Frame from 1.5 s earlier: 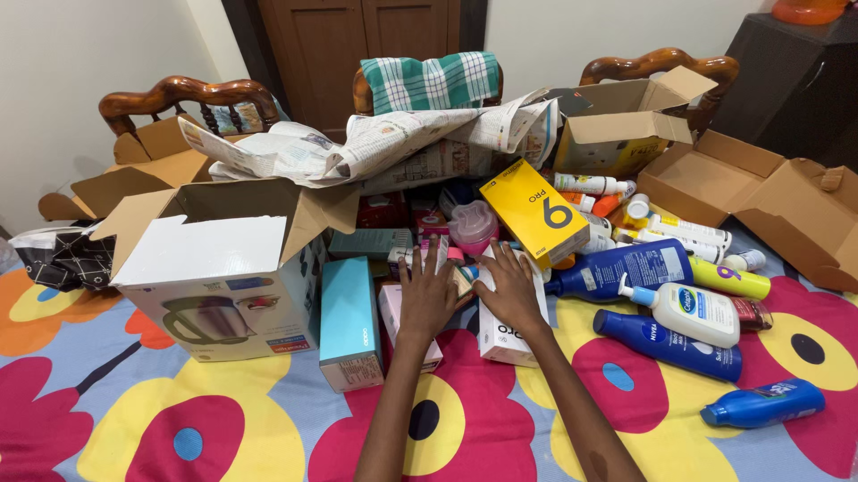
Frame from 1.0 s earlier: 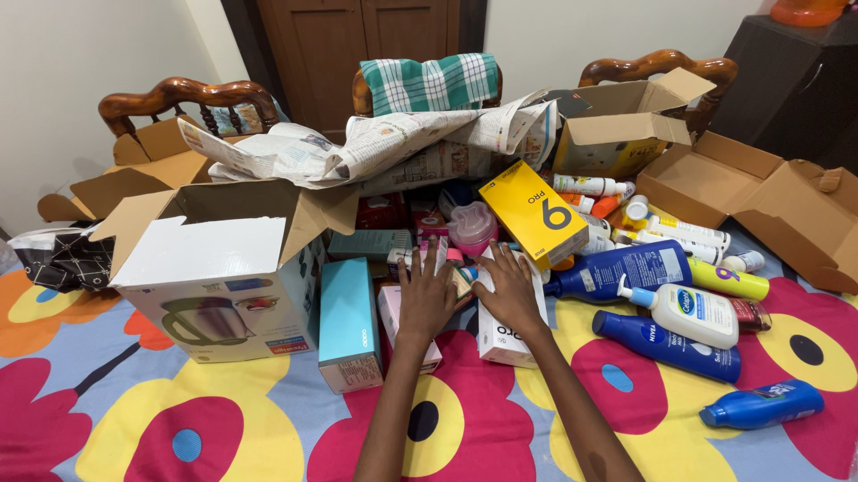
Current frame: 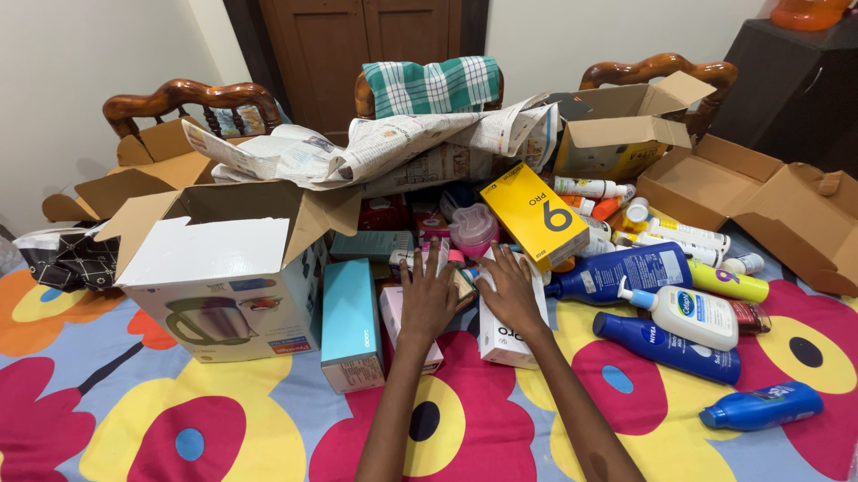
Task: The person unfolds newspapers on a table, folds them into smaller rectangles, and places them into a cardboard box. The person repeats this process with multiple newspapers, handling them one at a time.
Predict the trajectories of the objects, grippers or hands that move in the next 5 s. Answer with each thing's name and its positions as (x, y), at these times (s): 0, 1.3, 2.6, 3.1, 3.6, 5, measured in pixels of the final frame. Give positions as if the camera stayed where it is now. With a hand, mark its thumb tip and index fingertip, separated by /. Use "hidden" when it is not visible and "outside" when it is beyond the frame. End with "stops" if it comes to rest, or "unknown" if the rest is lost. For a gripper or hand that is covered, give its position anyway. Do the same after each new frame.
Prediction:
newspaper with colourful cinema page: (291, 155) (291, 155) (291, 155) (291, 155) (291, 155) (421, 200)
large newspaper with pink picture: (452, 137) (435, 141) (462, 71) (664, 176) (637, 265) (728, 415)
left hand: (451, 286)/(451, 261) (354, 149)/(349, 132) (382, 82)/(373, 68) (667, 247)/(682, 226) (761, 359)/(778, 310) (485, 237)/(493, 215)
right hand: (478, 282)/(479, 257) (488, 181)/(528, 113) (550, 93)/(555, 71) (753, 170)/(773, 131) (797, 271)/(822, 238) (696, 199)/(692, 165)

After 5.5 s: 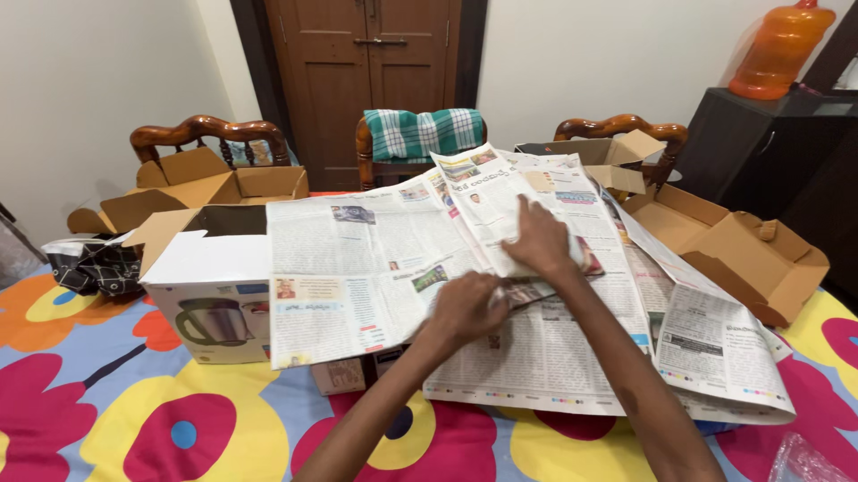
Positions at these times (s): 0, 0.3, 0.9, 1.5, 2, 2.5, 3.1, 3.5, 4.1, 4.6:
newspaper with colourful cinema page: (409, 254) (436, 260) (453, 231) (443, 234) (460, 237) (495, 261) (498, 276) (512, 270) (495, 242) (505, 219)
left hand: (502, 309)/(499, 284) (480, 328)/(456, 260) (421, 286)/(412, 236) (260, 262)/(217, 249) (270, 266)/(242, 228) (274, 277)/(264, 236) (389, 251)/(361, 221) (500, 235)/(484, 217) (510, 229)/(475, 199) (513, 232)/(480, 205)
right hand: (501, 242)/(525, 192) (590, 195)/(591, 174) (722, 206)/(694, 199) (647, 260)/(647, 236) (691, 205)/(696, 181) (730, 220)/(727, 201) (709, 279)/(707, 255) (731, 254)/(714, 255) (669, 222)/(674, 216) (675, 166)/(658, 143)

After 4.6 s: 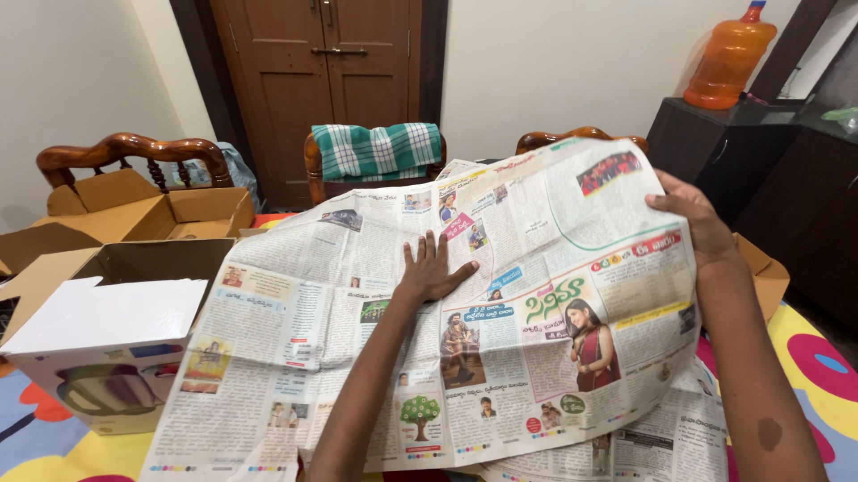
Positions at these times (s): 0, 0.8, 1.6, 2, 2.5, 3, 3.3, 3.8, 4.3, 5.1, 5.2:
newspaper with colourful cinema page: (440, 315) (445, 318) (368, 342) (353, 336) (352, 332) (347, 333) (358, 323) (352, 323) (352, 326) (369, 309) (369, 309)
left hand: (476, 269)/(440, 236) (456, 240)/(427, 220) (238, 273)/(235, 265) (234, 290)/(233, 264) (225, 259)/(234, 277) (241, 284)/(233, 284) (245, 286)/(234, 286) (246, 292)/(234, 285) (238, 289)/(231, 285) (242, 298)/(226, 263) (244, 298)/(246, 274)
right hand: (650, 202)/(629, 173) (493, 132)/(486, 106) (340, 157)/(344, 134) (294, 205)/(301, 185) (262, 261)/(274, 236) (266, 231)/(275, 230) (396, 207)/(400, 208) (458, 285)/(465, 274) (445, 289)/(451, 270) (468, 262)/(471, 242) (468, 262)/(472, 238)

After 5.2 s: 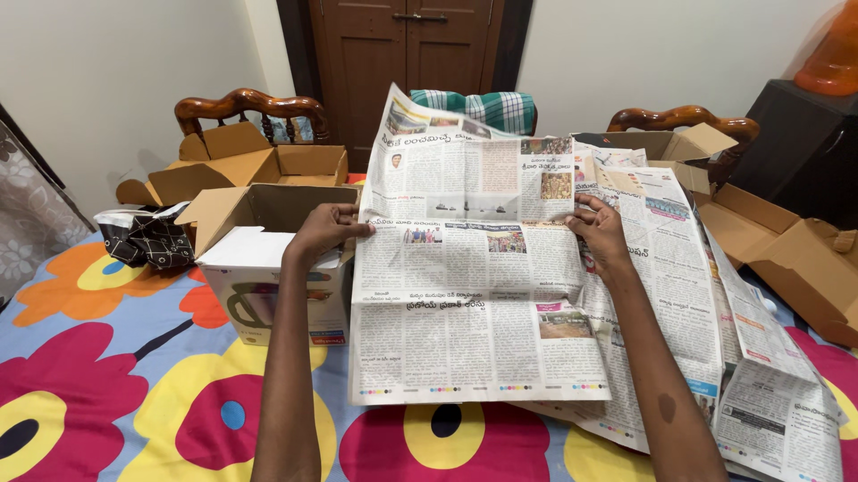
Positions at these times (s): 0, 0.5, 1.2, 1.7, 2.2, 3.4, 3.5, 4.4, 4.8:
newspaper with colourful cinema page: (472, 254) (478, 252) (491, 249) (476, 297) (500, 276) (501, 254) (504, 254) (458, 272) (452, 276)
left hand: (372, 232)/(369, 214) (363, 224)/(364, 211) (358, 225)/(361, 226) (368, 237)/(369, 217) (375, 241)/(385, 221) (500, 255)/(477, 217) (502, 262)/(478, 225) (472, 263)/(462, 235) (399, 257)/(397, 255)
right hand: (566, 220)/(570, 199) (569, 222)/(568, 211) (591, 217)/(585, 217) (574, 221)/(574, 202) (585, 176)/(589, 167) (582, 225)/(586, 214) (587, 229)/(587, 221) (482, 201)/(481, 195) (432, 219)/(438, 211)

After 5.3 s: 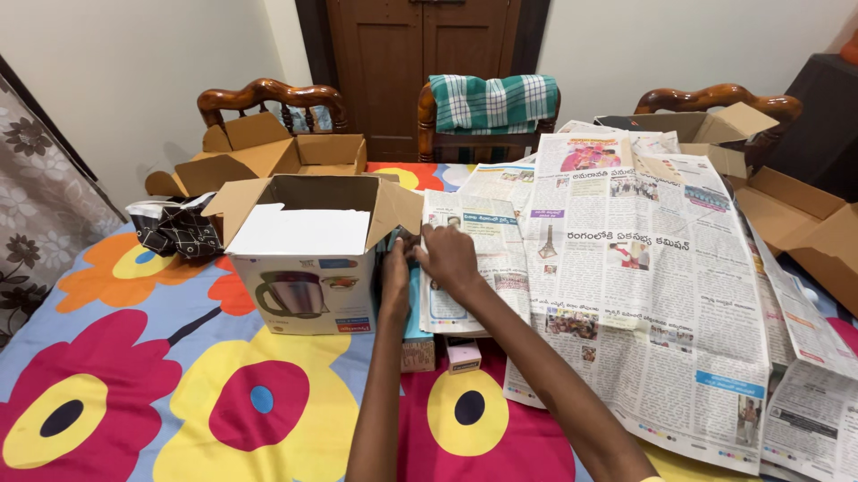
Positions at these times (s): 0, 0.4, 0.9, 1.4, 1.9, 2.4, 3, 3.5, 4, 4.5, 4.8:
newspaper with colourful cinema page: (476, 264) (472, 266) (475, 269) (482, 264) (491, 250) (491, 239) (500, 217) (488, 206) (411, 153) (317, 193) (338, 190)
white cardboard mixer jar box: (311, 257) (311, 257) (311, 257) (311, 257) (311, 257) (311, 257) (311, 257) (311, 257) (292, 275) (305, 273) (318, 271)
left hand: (397, 240)/(416, 237) (427, 249)/(413, 236) (432, 244)/(416, 227) (446, 258)/(431, 227) (451, 253)/(431, 220) (439, 229)/(440, 222) (437, 205)/(407, 181) (338, 222)/(307, 194) (269, 246)/(267, 239) (258, 260)/(253, 267) (258, 212)/(236, 214)
right hand: (415, 252)/(431, 240) (466, 223)/(473, 209) (511, 239)/(531, 209) (522, 242)/(524, 216) (543, 224)/(563, 200) (553, 234)/(551, 211) (544, 236)/(543, 218) (530, 227)/(528, 213) (452, 181)/(452, 166) (354, 209)/(362, 199) (371, 218)/(381, 211)

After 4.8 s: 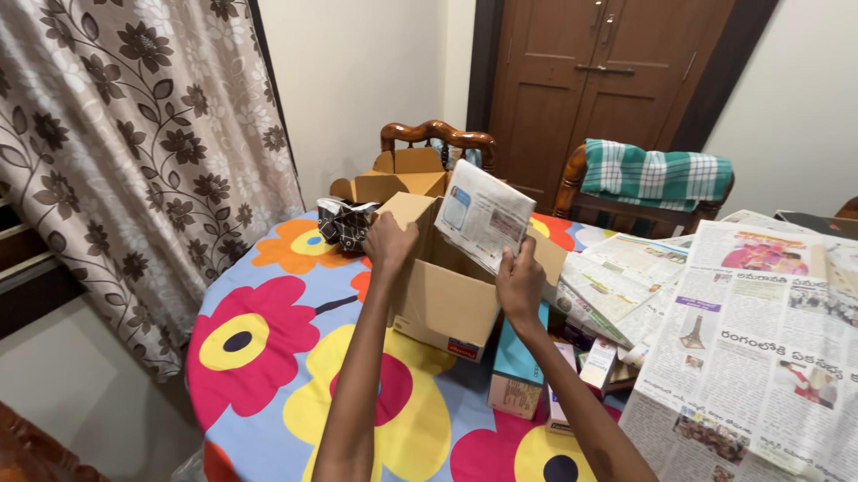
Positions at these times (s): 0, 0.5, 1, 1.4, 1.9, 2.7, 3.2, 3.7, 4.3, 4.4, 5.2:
newspaper with colourful cinema page: (484, 217) (491, 218) (474, 248) (466, 255) (450, 274) (445, 282) (448, 280) (450, 277) (446, 273) (444, 273) hidden
white cardboard mixer jar box: (453, 281) (454, 273) (459, 275) (460, 278) (479, 283) (457, 279) (448, 279) (458, 288) (448, 286) (447, 282) (426, 269)
left hand: (412, 222)/(394, 219) (408, 238)/(391, 221) (398, 263)/(376, 247) (403, 276)/(382, 259) (415, 274)/(395, 253) (392, 291)/(375, 278) (384, 295)/(359, 284) (392, 312)/(380, 304) (391, 296)/(376, 283) (389, 289)/(374, 276) (386, 233)/(377, 234)
right hand: (507, 248)/(517, 244) (520, 249)/(526, 245) (514, 268)/(514, 253) (513, 274)/(506, 252) (479, 266)/(477, 257) (459, 237)/(461, 235) (412, 314)/(422, 251) (432, 312)/(427, 255) (413, 312)/(420, 253) (421, 307)/(420, 249) (461, 268)/(472, 216)

